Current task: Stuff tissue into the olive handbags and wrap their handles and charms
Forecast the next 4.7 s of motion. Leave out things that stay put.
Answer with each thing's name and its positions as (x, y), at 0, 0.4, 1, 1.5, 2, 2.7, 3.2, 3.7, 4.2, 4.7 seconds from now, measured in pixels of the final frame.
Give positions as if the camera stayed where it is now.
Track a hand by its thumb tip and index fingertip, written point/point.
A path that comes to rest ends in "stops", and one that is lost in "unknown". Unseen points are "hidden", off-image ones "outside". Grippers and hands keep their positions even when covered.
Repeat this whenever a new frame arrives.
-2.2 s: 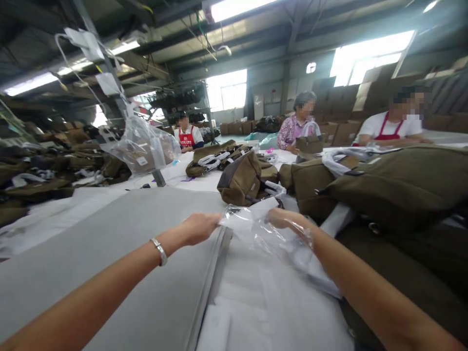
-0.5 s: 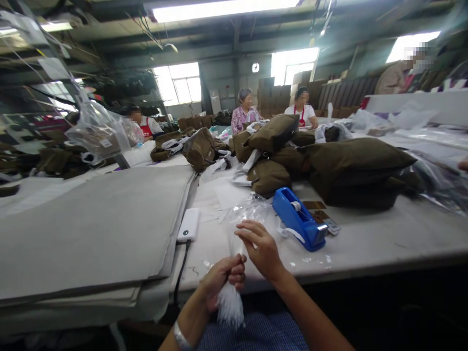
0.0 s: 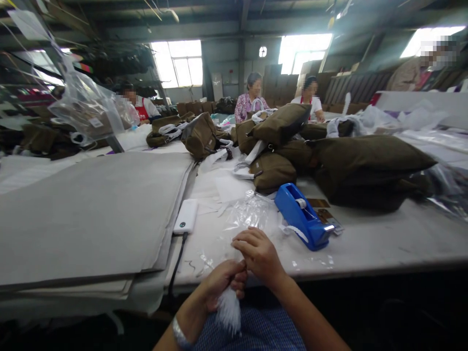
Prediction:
clear plastic bag of white tag fasteners: (234, 263) (223, 251) (233, 261) (223, 261) (220, 263) (215, 253) (218, 263) (226, 277) (250, 218) (236, 230)
left hand: (248, 264)/(244, 270) (225, 239)/(223, 235) (241, 251)/(230, 263) (229, 239)/(234, 232) (225, 239)/(229, 227) (216, 224)/(215, 231) (227, 235)/(232, 234) unknown
right hand: (238, 246)/(230, 248) (245, 259)/(233, 259) (247, 233)/(232, 233) (237, 258)/(239, 235) (231, 276)/(228, 255) (237, 282)/(232, 282) (239, 300)/(231, 297) (255, 270)/(230, 243) (241, 233)/(243, 229) (242, 246)/(247, 208)

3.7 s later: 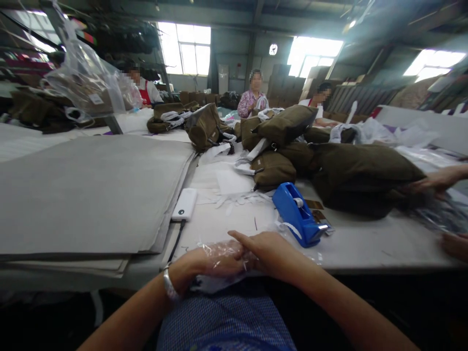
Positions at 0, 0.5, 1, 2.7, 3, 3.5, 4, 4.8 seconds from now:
clear plastic bag of white tag fasteners: (223, 263) (251, 210) (239, 219) (234, 235) (242, 226) (249, 225) (242, 227) (244, 229)
right hand: (251, 259)/(230, 232) (241, 223)/(243, 220) (244, 234)/(250, 200) unknown

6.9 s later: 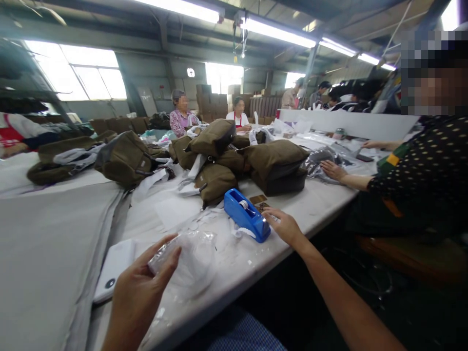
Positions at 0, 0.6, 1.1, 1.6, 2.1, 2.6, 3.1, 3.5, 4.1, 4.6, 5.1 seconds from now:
clear plastic bag of white tag fasteners: (190, 261) (189, 264) (188, 262) (188, 267) (195, 266) (192, 274) (190, 269) (184, 276) (197, 259) (193, 259) (195, 267)
left hand: (179, 247)/(173, 238) (179, 249)/(174, 241) (177, 249)/(172, 241) (178, 251)/(172, 240) (184, 258)/(181, 245) (193, 271)/(189, 254) (188, 271)/(185, 254) (174, 257)/(170, 244) (188, 255)/(173, 231) (192, 247)/(178, 230) (181, 242)/(175, 227)
right hand: (264, 214)/(263, 214) (263, 211)/(261, 213) (271, 222)/(273, 227) (268, 229)/(269, 234) (217, 278)/(216, 288) (194, 264)/(199, 277) (187, 259)/(199, 276) (203, 270)/(210, 286) (198, 243)/(198, 243) (205, 284)/(212, 239) (211, 297)/(208, 258)

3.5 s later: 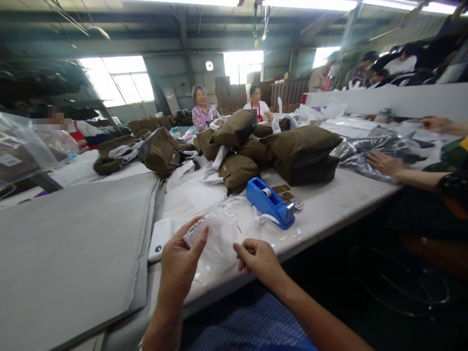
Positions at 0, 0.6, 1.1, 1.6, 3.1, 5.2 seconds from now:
clear plastic bag of white tag fasteners: (217, 242) (229, 229) (223, 230) (225, 236) (350, 229) hidden
olive handbag with white-wrapped handles: (162, 152) (162, 152) (162, 152) (162, 152) (162, 152) (149, 142)
left hand: (209, 225)/(203, 217) (220, 225)/(205, 208) (222, 221)/(208, 208) (213, 215)/(206, 205) (250, 224)/(242, 221) (137, 141)/(133, 143)
right hand: (232, 240)/(237, 255) (228, 217)/(226, 218) (233, 253)/(237, 219) (240, 262)/(235, 233) (357, 242)/(355, 232) unknown

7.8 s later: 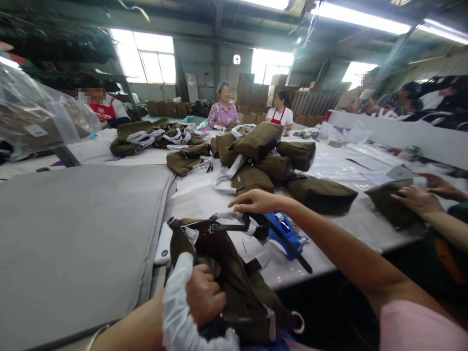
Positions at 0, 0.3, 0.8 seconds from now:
left hand: (225, 291)/(213, 305) (230, 302)/(216, 318) (230, 299)/(217, 315)
right hand: (234, 212)/(229, 208) (249, 252)/(232, 222) (247, 208)/(233, 195)

